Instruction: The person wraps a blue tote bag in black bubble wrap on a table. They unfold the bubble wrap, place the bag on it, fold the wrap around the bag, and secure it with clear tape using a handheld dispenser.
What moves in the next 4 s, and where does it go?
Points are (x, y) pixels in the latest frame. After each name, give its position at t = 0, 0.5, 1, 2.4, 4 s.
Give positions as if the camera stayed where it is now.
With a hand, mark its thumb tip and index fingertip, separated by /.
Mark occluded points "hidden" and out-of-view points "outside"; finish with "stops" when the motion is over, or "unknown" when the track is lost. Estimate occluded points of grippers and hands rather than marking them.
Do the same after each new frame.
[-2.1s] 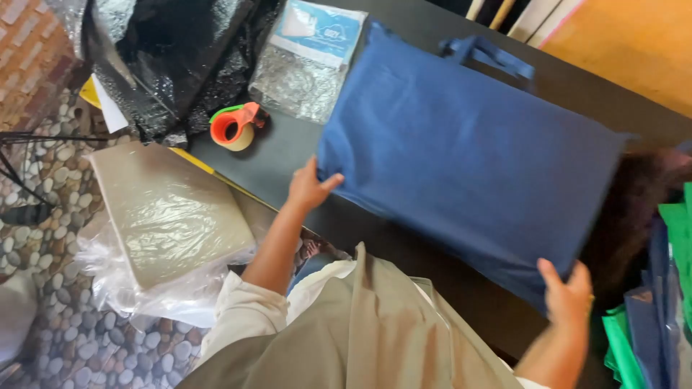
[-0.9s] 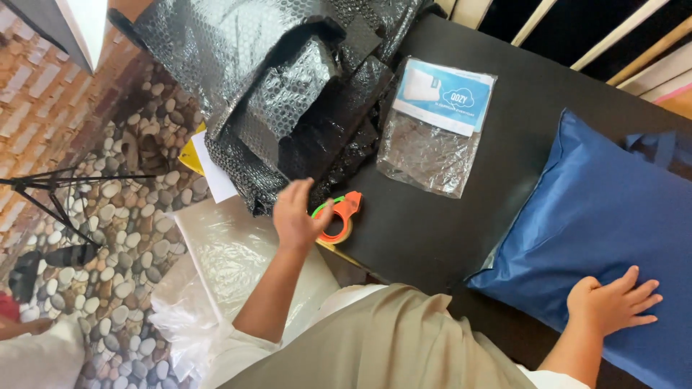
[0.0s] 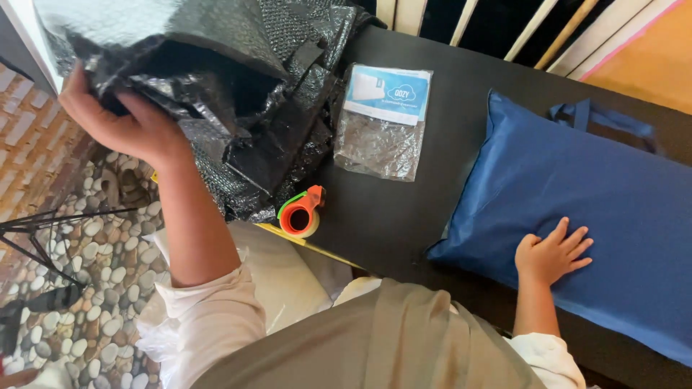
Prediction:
black bubble wrap sheet: (178, 70) (349, 97) (384, 175) (428, 170) (399, 180)
left hand: (95, 92)/(84, 64) (234, 109)/(223, 87) (344, 167)/(359, 179) (337, 76)/(300, 48) (162, 66)/(154, 42)
right hand: (542, 241)/(566, 222) (476, 242)/(505, 217) (442, 228)/(438, 213) (531, 266)/(521, 255) (627, 309)/(645, 301)

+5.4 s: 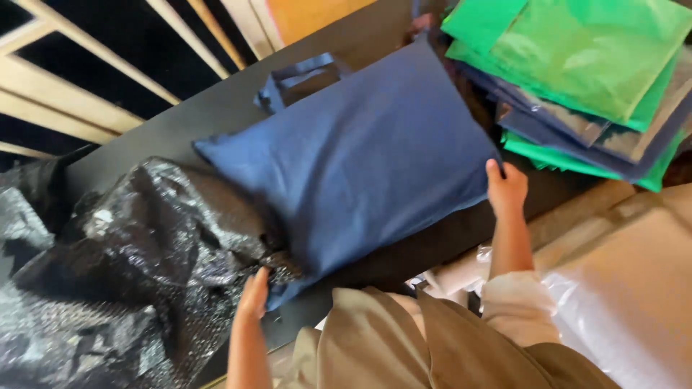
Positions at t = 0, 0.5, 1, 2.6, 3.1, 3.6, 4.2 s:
blue tote bag: (357, 168) (445, 149) (526, 133) stops
black bubble wrap sheet: (151, 276) (287, 222) (322, 182) (106, 293) (138, 253) (113, 264) (102, 285)
left hand: (267, 265)/(272, 273) (388, 213)/(392, 221) (359, 193)/(355, 200) (76, 302)/(83, 292) unknown

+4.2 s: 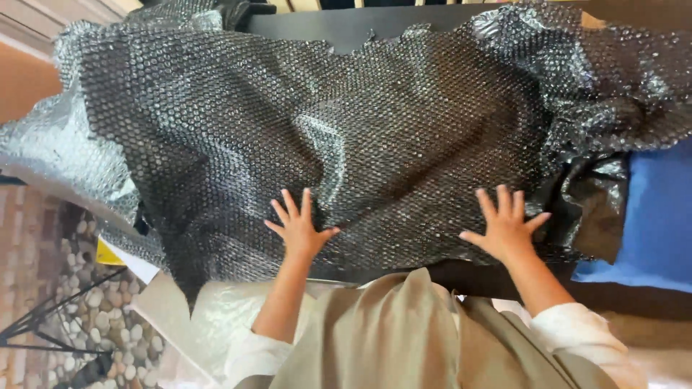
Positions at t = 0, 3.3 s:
blue tote bag: (657, 216) (579, 139)
left hand: (335, 232)/(305, 189) (468, 196)/(445, 153)
right hand: (468, 233)/(481, 193) outside

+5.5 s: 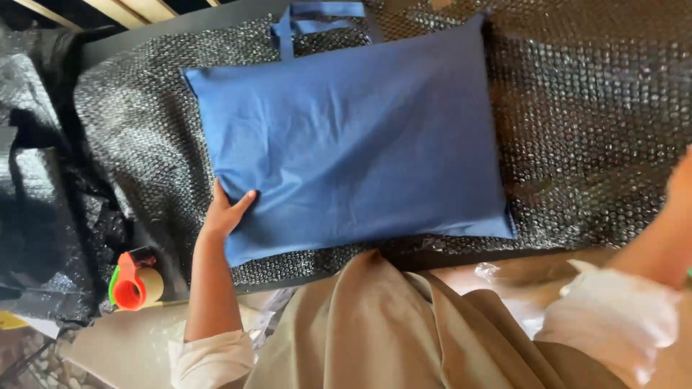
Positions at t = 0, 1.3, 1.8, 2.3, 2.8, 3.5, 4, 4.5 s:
blue tote bag: (351, 146) (303, 157) (297, 164) (297, 164) (297, 164) (297, 164) (318, 153) (328, 144)
black bubble wrap sheet: hidden (346, 147) (346, 147) (186, 176) (193, 182) (360, 141) stops
left hand: (253, 188)/(220, 175) (199, 192)/(182, 179) (147, 242)/(109, 237) (128, 245)/(111, 239) (122, 247)/(107, 241) (117, 251)/(86, 250) (211, 214)/(201, 199) (207, 208)/(193, 196)

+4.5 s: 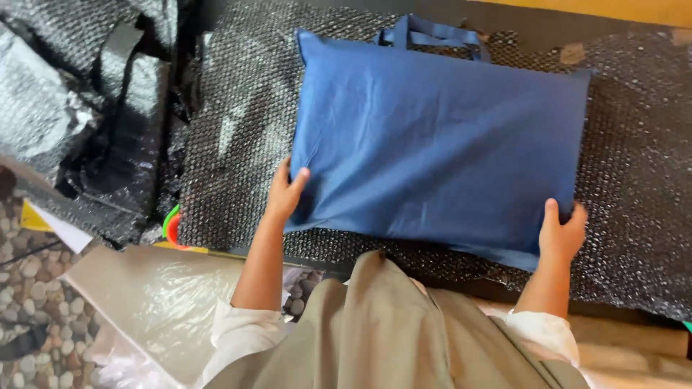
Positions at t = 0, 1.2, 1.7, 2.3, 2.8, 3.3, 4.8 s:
blue tote bag: (438, 149) (461, 154) stops
black bubble wrap sheet: (454, 151) (310, 154) (329, 149) (334, 152) (336, 137) (343, 111) (592, 198)
left hand: (305, 172)/(287, 156) (317, 224)/(318, 196) (360, 230)/(363, 206) (277, 91)/(281, 107) outside outside (418, 236)/(418, 174)
right hand: (552, 202)/(565, 202) (291, 127)/(284, 107) (352, 147)/(344, 138) (340, 182)/(338, 152) (338, 179)/(338, 150) (339, 178)/(338, 149) outside

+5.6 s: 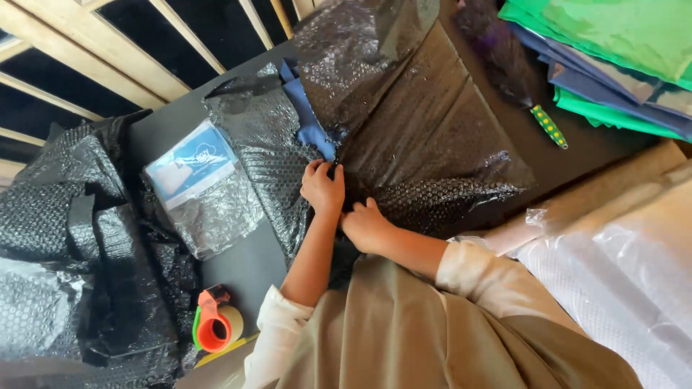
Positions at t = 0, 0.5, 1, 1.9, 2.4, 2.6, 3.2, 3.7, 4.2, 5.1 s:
black bubble wrap sheet: (389, 135) (380, 134) (363, 126) (363, 123) (361, 124) (362, 126) (362, 136) (360, 145) (360, 148) (362, 134)
left hand: (341, 166)/(331, 165) (332, 168)/(328, 171) (330, 170)/(324, 181) (323, 178)/(300, 136) (305, 150)/(303, 133) (307, 152)/(303, 134) (309, 149)/(306, 135) (315, 155)/(304, 135) (334, 178)/(305, 136) (324, 187)/(300, 167)
right hand: (349, 234)/(347, 217) (373, 240)/(363, 232) (374, 241)/(364, 230) (314, 142)/(326, 142) (314, 164)/(306, 146) (340, 168)/(340, 157) (368, 227)/(362, 224) (363, 261)/(355, 228) (390, 234)/(382, 211) (337, 192)/(333, 154)

